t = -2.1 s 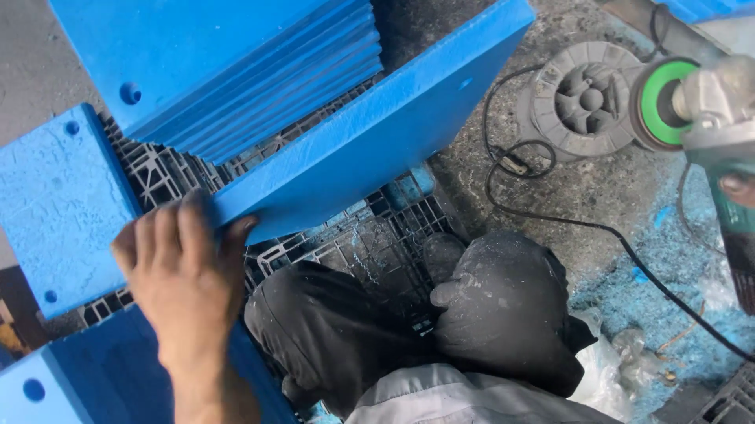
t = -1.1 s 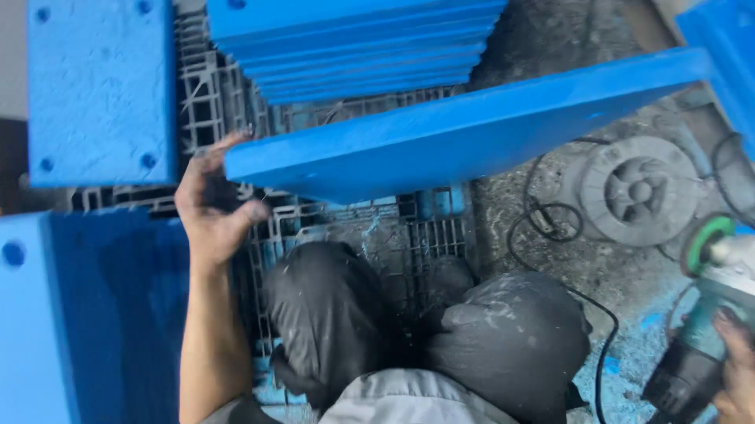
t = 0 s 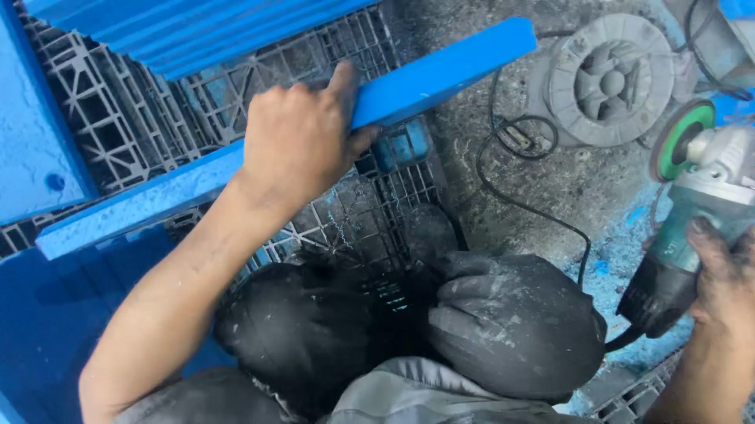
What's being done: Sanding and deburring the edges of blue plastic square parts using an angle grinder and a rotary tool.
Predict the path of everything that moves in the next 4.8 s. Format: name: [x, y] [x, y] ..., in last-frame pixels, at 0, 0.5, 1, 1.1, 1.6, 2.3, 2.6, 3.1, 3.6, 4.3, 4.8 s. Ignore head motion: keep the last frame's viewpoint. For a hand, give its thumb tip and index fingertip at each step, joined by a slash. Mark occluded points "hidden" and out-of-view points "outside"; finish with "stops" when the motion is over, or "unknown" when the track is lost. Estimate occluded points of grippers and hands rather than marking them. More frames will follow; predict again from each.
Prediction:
blue plastic plate with corner holes: [289, 141] [389, 103] [340, 103] [338, 100] [340, 96] [256, 116] [192, 130] [220, 134] [241, 148] [228, 127] [317, 114]
angle grinder with green disc: [696, 218] [747, 192] outside outside outside [433, 91] [251, 111] [217, 108] [199, 92] [286, 98] hidden
left hand: [371, 133]/[335, 73] [202, 155]/[152, 129] [199, 158]/[166, 145] [196, 155]/[160, 137] [199, 150]/[161, 135] [190, 147]/[164, 131] [208, 139]/[175, 113] [234, 136]/[184, 87] [211, 131]/[174, 94] [220, 146]/[194, 129] [190, 157]/[164, 139]

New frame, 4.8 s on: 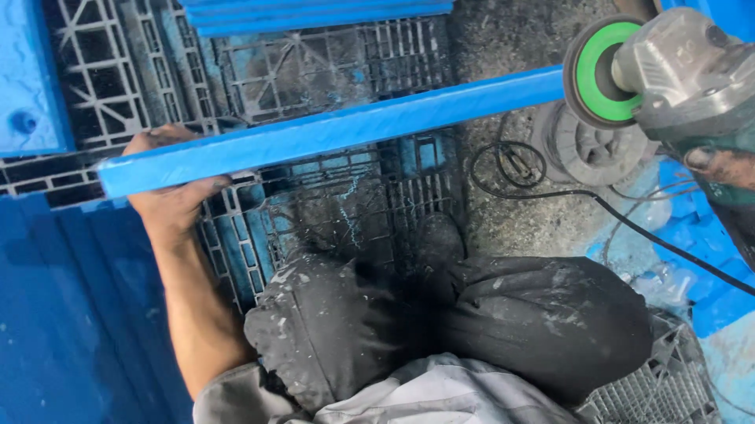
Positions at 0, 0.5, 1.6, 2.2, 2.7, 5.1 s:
blue plastic plate with corner holes: [354, 130] [366, 139] [348, 135] [359, 133] [384, 157] [381, 89]
angle grinder with green disc: hidden hidden [661, 142] [587, 114] [687, 192] hidden
left hand: [217, 176]/[180, 155] [222, 193]/[182, 174] [235, 167]/[193, 139] [239, 174]/[204, 153] [226, 234]/[167, 203] [642, 170]/[654, 92]

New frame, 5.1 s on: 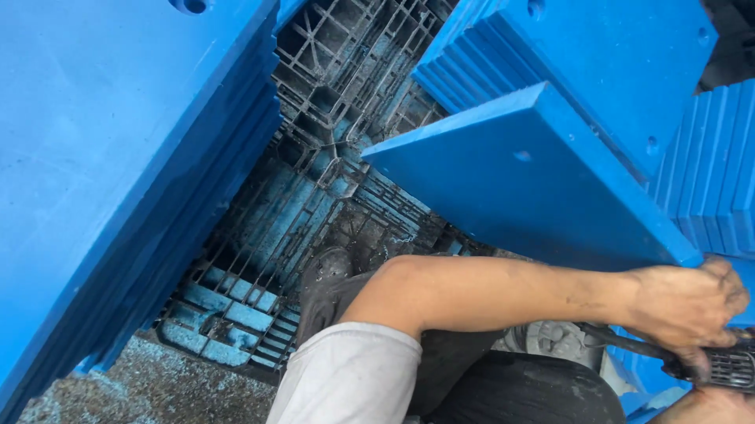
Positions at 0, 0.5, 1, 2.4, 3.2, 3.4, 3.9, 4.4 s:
blue plastic plate with corner holes: [537, 188] [533, 180] [515, 178] [691, 232] [704, 265] [720, 276] [598, 290] [554, 270]
angle grinder with green disc: hidden [709, 371] [705, 324] outside [583, 352] [595, 360] [635, 385] [635, 385]
small dark rotary deburring tool: [549, 335] [549, 335] [549, 335] [549, 335] [549, 335] [549, 335] [549, 335] [536, 308]
left hand: [713, 380]/[754, 329] [640, 350]/[714, 306] [667, 309]/[702, 260] [691, 297]/outside [712, 268]/[752, 225] [716, 287]/[745, 242] [604, 312]/[608, 275] [547, 318]/[555, 279]

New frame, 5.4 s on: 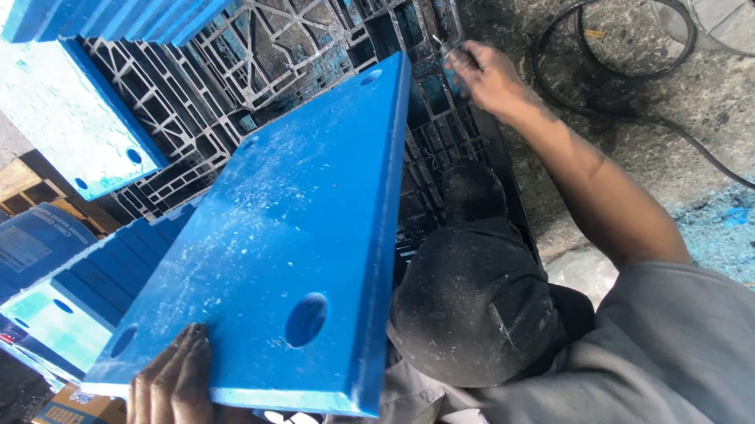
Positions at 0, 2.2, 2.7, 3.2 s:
blue plastic plate with corner holes: [277, 241] [168, 288] [162, 288] [156, 288]
left hand: [237, 366]/[204, 346] [311, 286]/[307, 246] unknown

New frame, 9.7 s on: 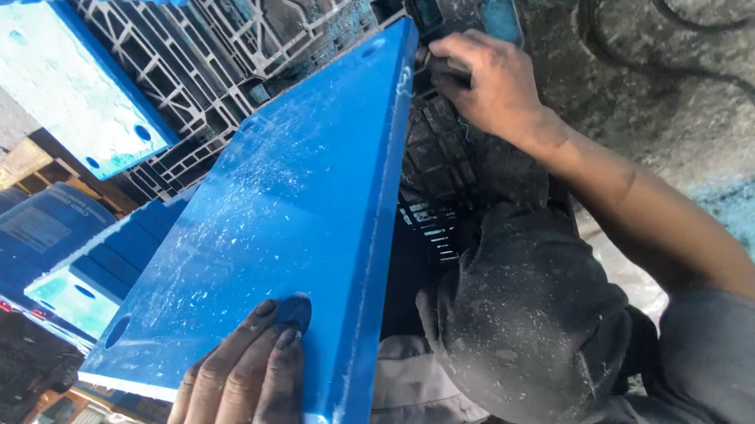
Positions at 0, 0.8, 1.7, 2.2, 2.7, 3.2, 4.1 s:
blue plastic plate with corner holes: [271, 230] [272, 245] [249, 267] [231, 305] [190, 337] [174, 374] [105, 295]
small dark rotary deburring tool: [446, 71] [453, 123] [462, 189] [481, 289] [526, 398] [462, 350] [376, 350]
left hand: [308, 357]/[292, 333] [330, 378]/[317, 355] [282, 301]/[283, 287] [308, 310]/[306, 291] [325, 295]/[317, 275] [360, 322]/[323, 299] [52, 301]/[7, 292]
right hand: [438, 80]/[435, 49] [444, 132]/[435, 97] [447, 209]/[435, 169] [473, 322]/[454, 269] outside/[485, 374] [392, 369]/[387, 308] [317, 300]/[314, 269]

